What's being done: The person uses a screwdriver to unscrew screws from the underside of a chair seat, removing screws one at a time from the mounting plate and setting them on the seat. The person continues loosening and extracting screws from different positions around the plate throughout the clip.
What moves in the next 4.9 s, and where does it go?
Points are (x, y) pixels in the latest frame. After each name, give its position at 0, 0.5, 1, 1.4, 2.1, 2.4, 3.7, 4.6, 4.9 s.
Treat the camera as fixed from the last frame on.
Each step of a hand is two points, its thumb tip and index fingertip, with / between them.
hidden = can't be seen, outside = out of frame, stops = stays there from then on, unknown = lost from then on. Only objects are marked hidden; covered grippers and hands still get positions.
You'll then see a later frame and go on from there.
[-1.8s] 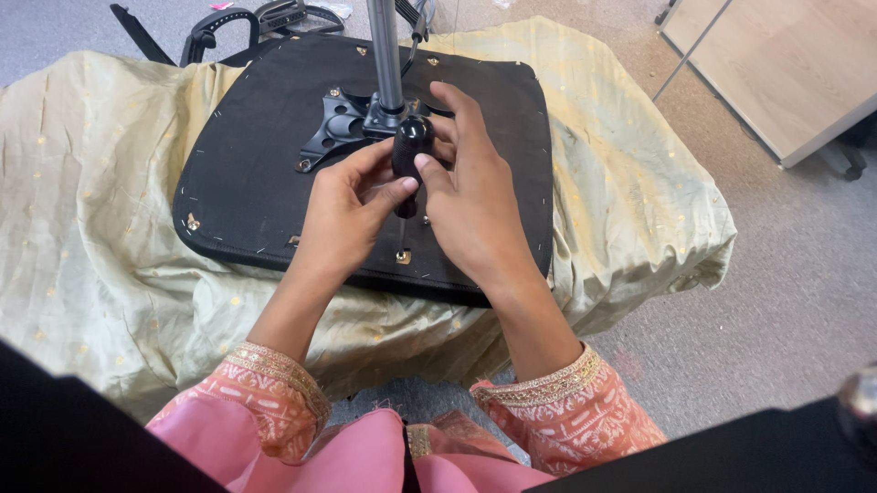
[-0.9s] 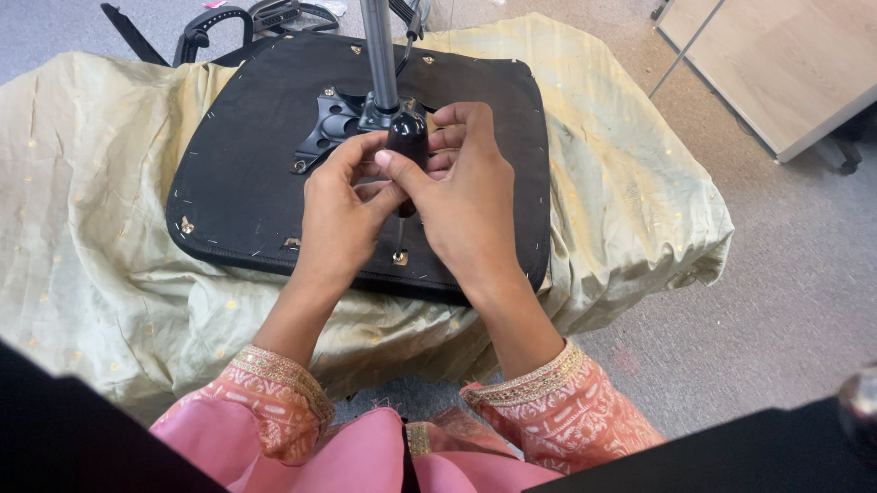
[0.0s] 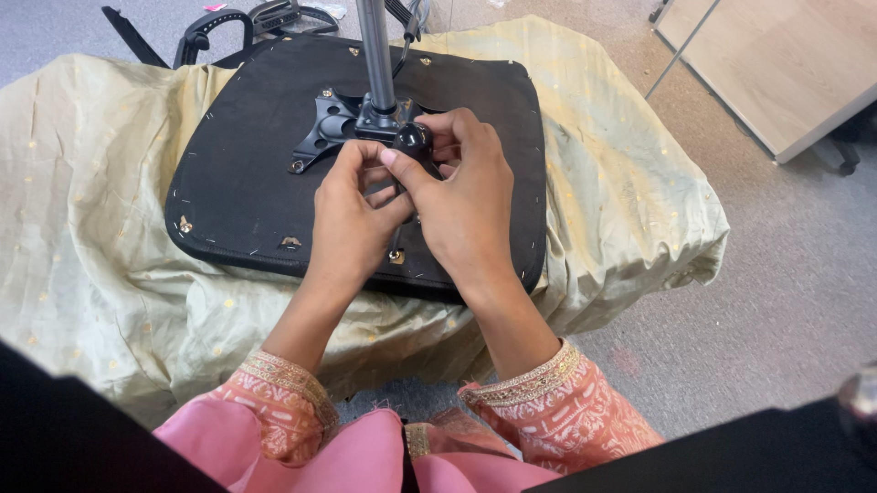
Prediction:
left hand: (416, 184)/(395, 158) (407, 183)/(398, 154) (398, 181)/(396, 143) (408, 193)/(388, 177) (401, 182)/(388, 140) (413, 182)/(392, 153) (405, 182)/(393, 161) (414, 192)/(410, 161) (403, 189)/(395, 157)
right hand: (394, 155)/(425, 125) (385, 154)/(399, 110) (421, 148)/(419, 107) (375, 163)/(409, 109) (396, 147)/(427, 111) (393, 153)/(420, 122) (381, 156)/(406, 109) (403, 143)/(430, 114) (406, 142)/(414, 95)

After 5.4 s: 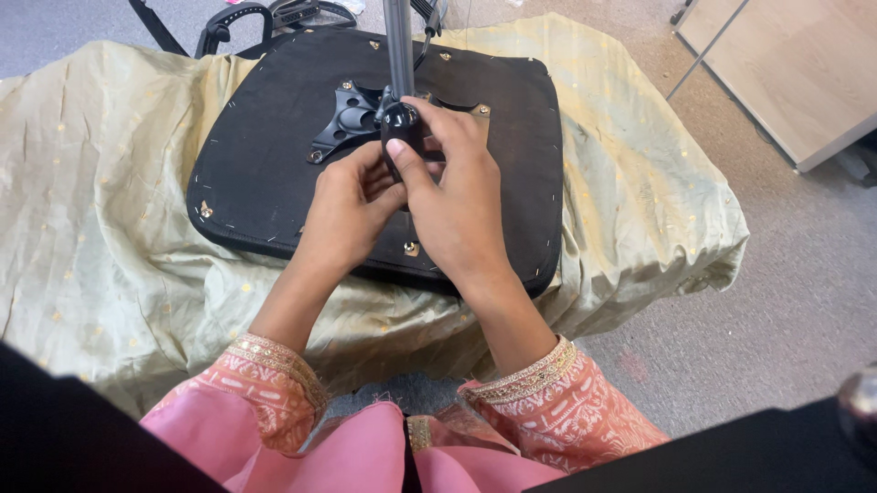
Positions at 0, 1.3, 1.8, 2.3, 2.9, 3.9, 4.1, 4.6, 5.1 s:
left hand: (412, 184)/(416, 152) (415, 187)/(415, 169) (416, 183)/(402, 173) (405, 184)/(406, 154) (408, 181)/(410, 148) (418, 184)/(407, 162) (414, 181)/(418, 150) (415, 183)/(420, 160) (410, 182)/(397, 161)
right hand: (397, 145)/(409, 99) (395, 146)/(408, 105) (384, 151)/(410, 113) (398, 146)/(401, 97) (408, 142)/(424, 94) (391, 152)/(420, 111) (410, 140)/(439, 77) (399, 146)/(432, 79) (388, 154)/(425, 89)

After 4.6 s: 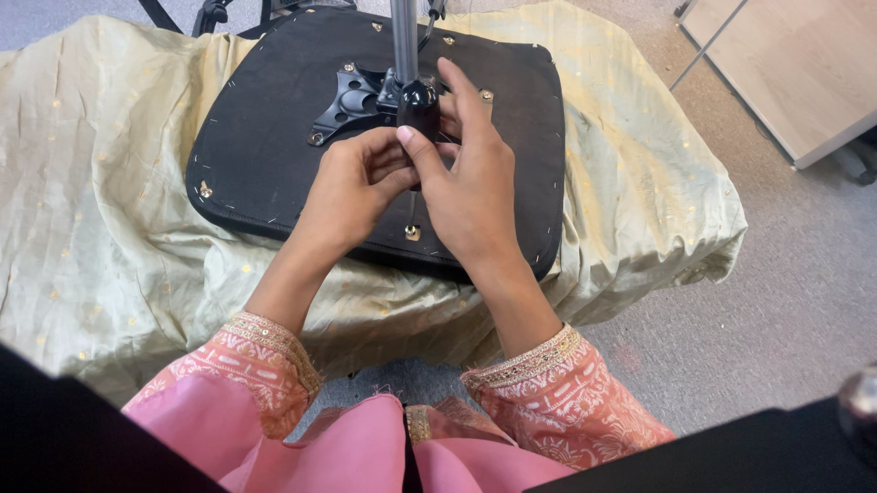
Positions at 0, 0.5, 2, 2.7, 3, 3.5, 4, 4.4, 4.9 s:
left hand: (420, 169)/(426, 146) (415, 168)/(402, 146) (414, 170)/(420, 142) (411, 172)/(413, 151) (408, 173)/(406, 155) (405, 167)/(403, 148) stops
right hand: (407, 130)/(442, 61) (395, 139)/(435, 72) (408, 128)/(419, 69) (403, 134)/(422, 67) (382, 139)/(431, 113) (380, 134)/(407, 70) (386, 136)/(403, 76) (380, 136)/(431, 109) (387, 132)/(433, 81)

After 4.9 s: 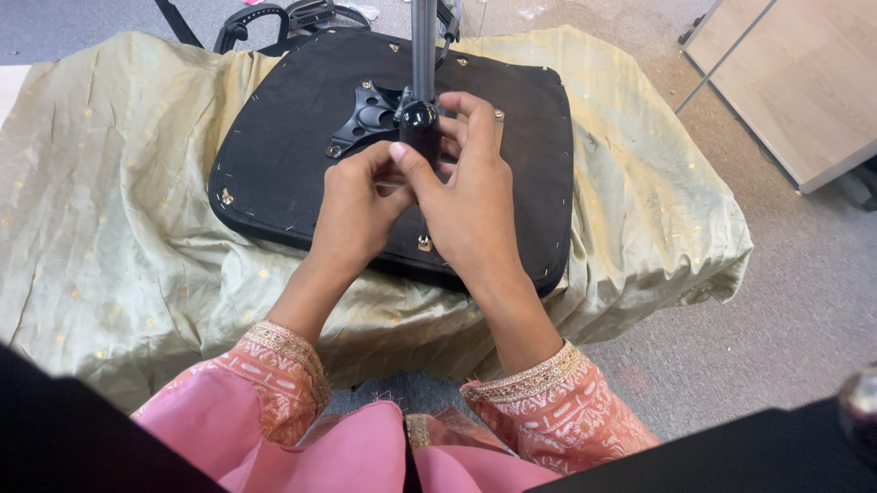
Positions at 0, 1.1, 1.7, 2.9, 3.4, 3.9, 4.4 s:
black-handled screwdriver: (419, 148) (415, 150) (334, 139) (306, 218) stops
left hand: (418, 181)/(419, 162) (423, 179)/(423, 154) (354, 158)/(343, 144) (292, 209)/(295, 222) (297, 210)/(301, 222) stops
right hand: (400, 148)/(444, 102) (420, 143)/(430, 91) (419, 243)/(434, 223) (412, 228)/(433, 233) (429, 248)/(417, 230) (420, 231)/(429, 231) (423, 220)/(434, 217)

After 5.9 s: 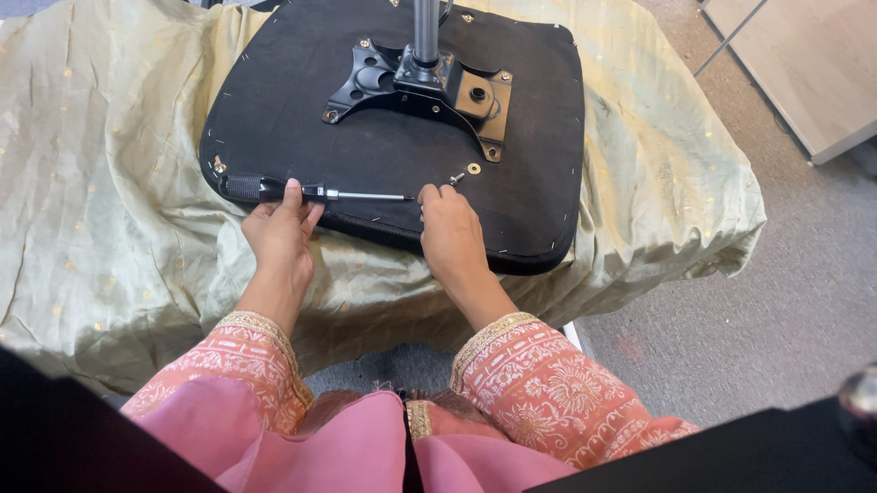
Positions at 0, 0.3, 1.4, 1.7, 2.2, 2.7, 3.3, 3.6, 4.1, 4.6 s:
right hand: (433, 216)/(423, 202) (433, 221)/(417, 203) (434, 217)/(420, 202) (415, 206)/(422, 201) (424, 202)/(437, 209) (417, 218)/(418, 209) (423, 203)/(439, 215) (436, 202)/(431, 192) (495, 181)/(497, 184) (468, 186)/(471, 168)

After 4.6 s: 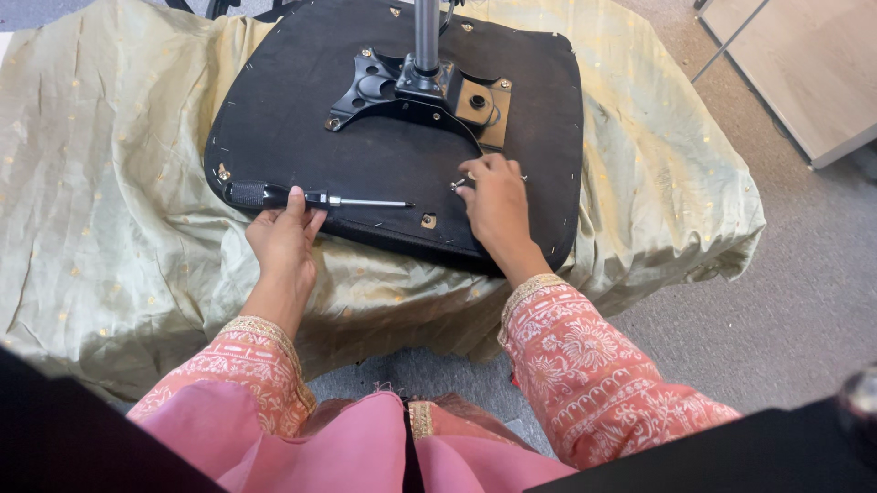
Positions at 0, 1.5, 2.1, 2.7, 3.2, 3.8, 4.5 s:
black-handled screwdriver: (307, 199) (304, 198) (302, 198) (375, 108) (319, 131) (306, 139) (309, 142)
short silver screw: (458, 183) (425, 216) (424, 215) (434, 223) (428, 223) stops
left hand: (297, 190)/(300, 201) (295, 188)/(298, 200) (294, 187)/(297, 198) (399, 129)/(392, 104) (344, 139)/(334, 136) (330, 143)/(322, 141) (334, 146)/(325, 138)
right hand: (465, 190)/(468, 173) (426, 215)/(424, 207) (426, 204)/(429, 205) (449, 153)/(443, 139) (435, 229)/(435, 218) (432, 214)/(428, 210) (427, 215)/(425, 210)

